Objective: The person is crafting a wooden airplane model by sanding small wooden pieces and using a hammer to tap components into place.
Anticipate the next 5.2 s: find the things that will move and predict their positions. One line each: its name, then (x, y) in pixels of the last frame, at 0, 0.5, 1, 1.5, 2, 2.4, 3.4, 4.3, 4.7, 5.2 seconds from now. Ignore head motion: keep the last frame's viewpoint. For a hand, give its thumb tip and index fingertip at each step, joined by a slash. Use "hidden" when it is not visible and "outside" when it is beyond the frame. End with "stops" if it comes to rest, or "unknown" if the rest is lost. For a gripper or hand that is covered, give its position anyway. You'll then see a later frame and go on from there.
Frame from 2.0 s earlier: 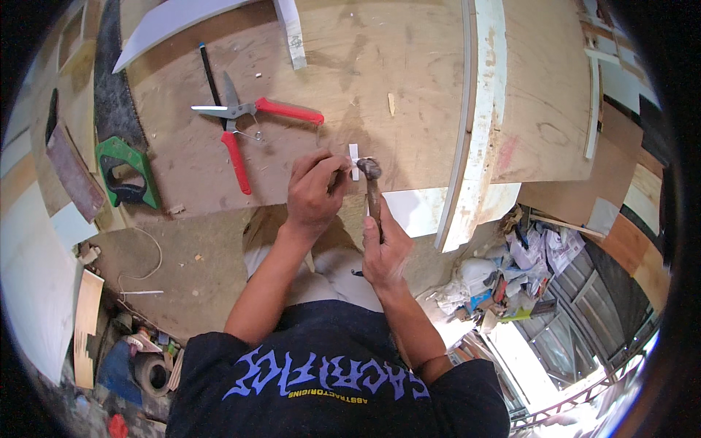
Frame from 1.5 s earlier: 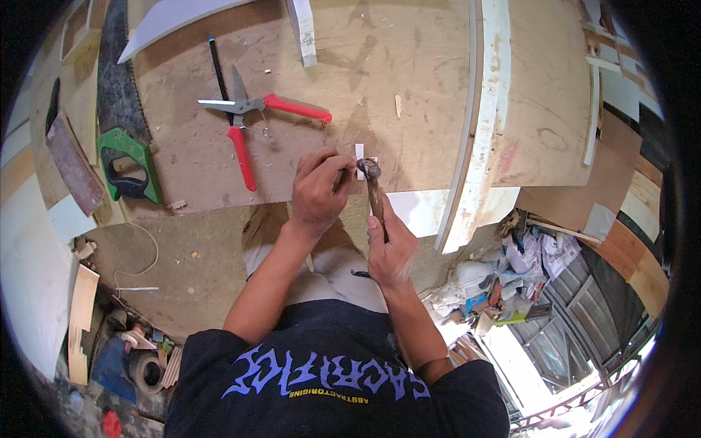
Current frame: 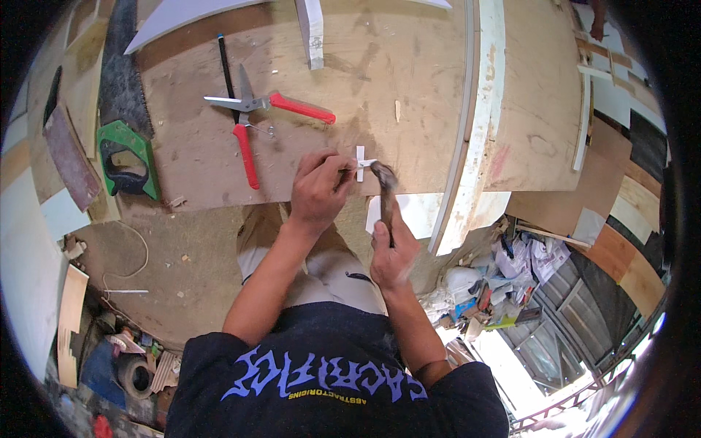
wooden-handled hammer: (387, 204) (389, 208) (388, 209) (393, 208) (380, 163) (377, 162) (369, 162) (366, 154) (378, 160) (420, 231)
small white cross-shaped propeller: (360, 163) (361, 164) (361, 164) (360, 164) (360, 164) (352, 163) (350, 167) (352, 165) (358, 175) (358, 261)
left hand: (351, 172)/(351, 165) (351, 173)/(351, 163) (350, 174)/(350, 163) (351, 172)/(349, 163) (342, 164)/(359, 144) (344, 161)/(360, 149) (334, 163)/(358, 153) (335, 167)/(348, 151) (335, 167)/(343, 155) (318, 262)/(322, 254)
right hand: (374, 221)/(386, 195) (372, 224)/(385, 198) (374, 223)/(385, 199) (372, 221)/(380, 207) (355, 177)/(371, 174) (354, 181)/(370, 175) (352, 182)/(371, 173) (357, 176)/(374, 169) (363, 187)/(377, 174) (358, 264)/(386, 243)

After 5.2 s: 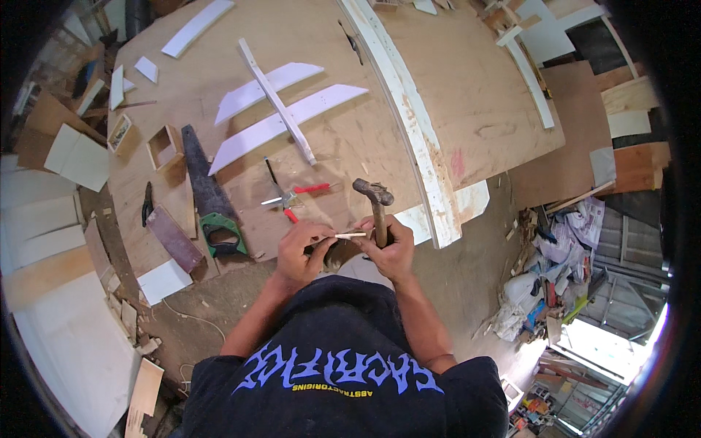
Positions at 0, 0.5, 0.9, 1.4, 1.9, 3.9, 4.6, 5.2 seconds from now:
wooden-handled hammer: (378, 214) (360, 190) (385, 170) (382, 159) (376, 156) (284, 8) (277, 1) outside
small white cross-shaped propeller: (350, 234) (339, 224) (360, 190) (357, 178) (352, 174) (256, 36) (246, 27) (248, 20)
white wooden airplane model: (279, 107) (279, 107) (279, 107) (275, 104) (269, 100) (231, 54) (233, 52) (235, 46)
left hand: (331, 237)/(330, 230) (320, 235)/(321, 231) (313, 181)/(303, 178) (313, 160)/(297, 155) (292, 154)/(273, 136) (249, 50)/(242, 23) (244, 38)/(234, 19) (246, 32)/(234, 17)
right hand: (355, 240)/(364, 226) (346, 223)/(351, 217) (369, 191)/(375, 190) (365, 178)/(371, 177) (360, 173)/(367, 173) (261, 27)/(270, 16) (255, 19)/(264, 6) (257, 11)/(265, 3)

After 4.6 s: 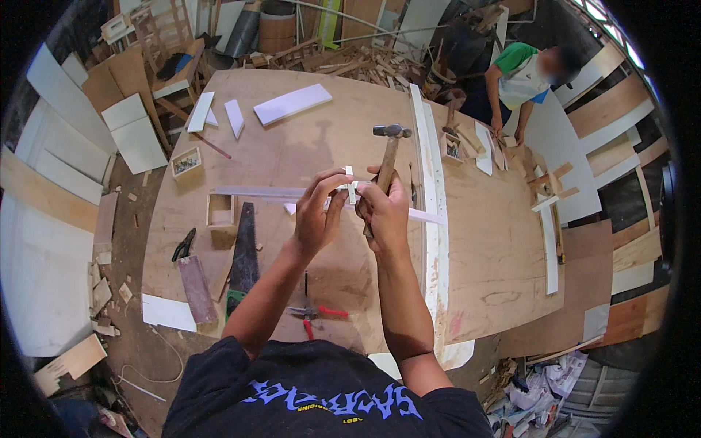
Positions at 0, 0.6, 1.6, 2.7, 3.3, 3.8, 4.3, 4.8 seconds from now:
wooden-handled hammer: (384, 174) (389, 167) (397, 169) (393, 179) (403, 174) (400, 178) (399, 187) (398, 233)
small white cross-shaped propeller: (352, 186) (355, 178) (361, 165) (363, 162) (362, 164) (359, 165) (357, 169) (354, 175)
white wooden airplane model: (332, 200) (334, 193) (334, 189) (336, 186) (335, 186) (332, 187) (331, 192) (330, 194)
left hand: (345, 192)/(346, 175) (348, 186)/(345, 168) (351, 169)/(352, 157) (355, 169)/(354, 156) (355, 169)/(354, 157) (352, 169)/(351, 157) (352, 174)/(349, 162) (347, 181)/(345, 167)
right hand: (362, 185)/(371, 170) (366, 176)/(373, 164) (400, 187)/(401, 163) (399, 198)/(401, 155) (401, 201)/(405, 157) (399, 206)/(403, 160) (395, 214)/(401, 168) (391, 250)/(401, 229)

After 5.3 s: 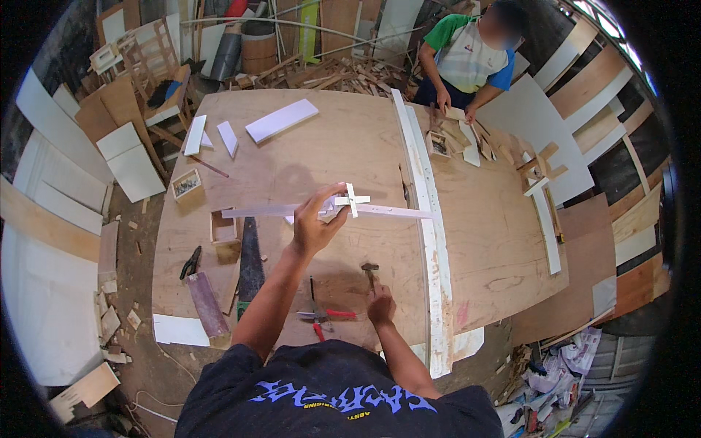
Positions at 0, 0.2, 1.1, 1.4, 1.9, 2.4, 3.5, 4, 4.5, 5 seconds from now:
small white cross-shaped propeller: (352, 200) (349, 203) (355, 212) (358, 219) (358, 227) (364, 230) (351, 244) (351, 261) (351, 256) (350, 252)
white wooden airplane model: (330, 209) (328, 211) (333, 218) (332, 221) (333, 224) (335, 224) (334, 235) (334, 260) stops
left hand: (347, 206)/(340, 184) (344, 210)/(337, 188) (347, 217)/(339, 199) (348, 223)/(339, 205) (353, 229)/(343, 211) (355, 233)/(347, 215) (346, 249)/(335, 237) (345, 266)/(337, 253) (343, 264)/(338, 250) (342, 258)/(337, 246)
right hand: (370, 291)/(376, 276) (370, 277)/(374, 263) (352, 236)/(360, 213) (366, 242)/(372, 221) (367, 237)/(368, 218) (374, 235)/(372, 218) (359, 254)/(362, 234) (357, 270)/(359, 253) (357, 267)/(365, 242) (357, 271)/(360, 247)

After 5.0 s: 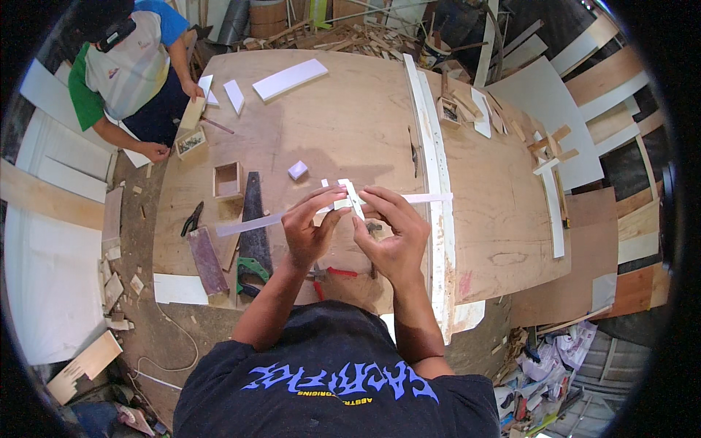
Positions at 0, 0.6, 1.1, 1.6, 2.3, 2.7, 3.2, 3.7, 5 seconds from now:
wooden-handled hammer: (372, 251) (372, 251) (372, 251) (372, 251) (372, 251) (372, 251) (372, 251) (375, 250) (399, 214)
small white cross-shaped propeller: (354, 200) (351, 192) (347, 190) (349, 193) (354, 198) (354, 197) (355, 193) (354, 184) (364, 189)
left hand: (345, 207)/(340, 194) (342, 200)/(337, 186) (337, 198)/(337, 182) (341, 200)/(334, 187) (350, 203)/(343, 187) (348, 204)/(337, 190) (350, 199)/(345, 183) (351, 191)/(344, 175) (360, 195)/(351, 182)
right hand: (360, 221)/(364, 194) (361, 209)/(364, 187) (366, 201)/(365, 187) (362, 205)/(369, 194) (367, 205)/(369, 187) (367, 200)/(365, 189) (368, 198)/(369, 185) (376, 247)/(390, 233) (404, 233)/(406, 195)

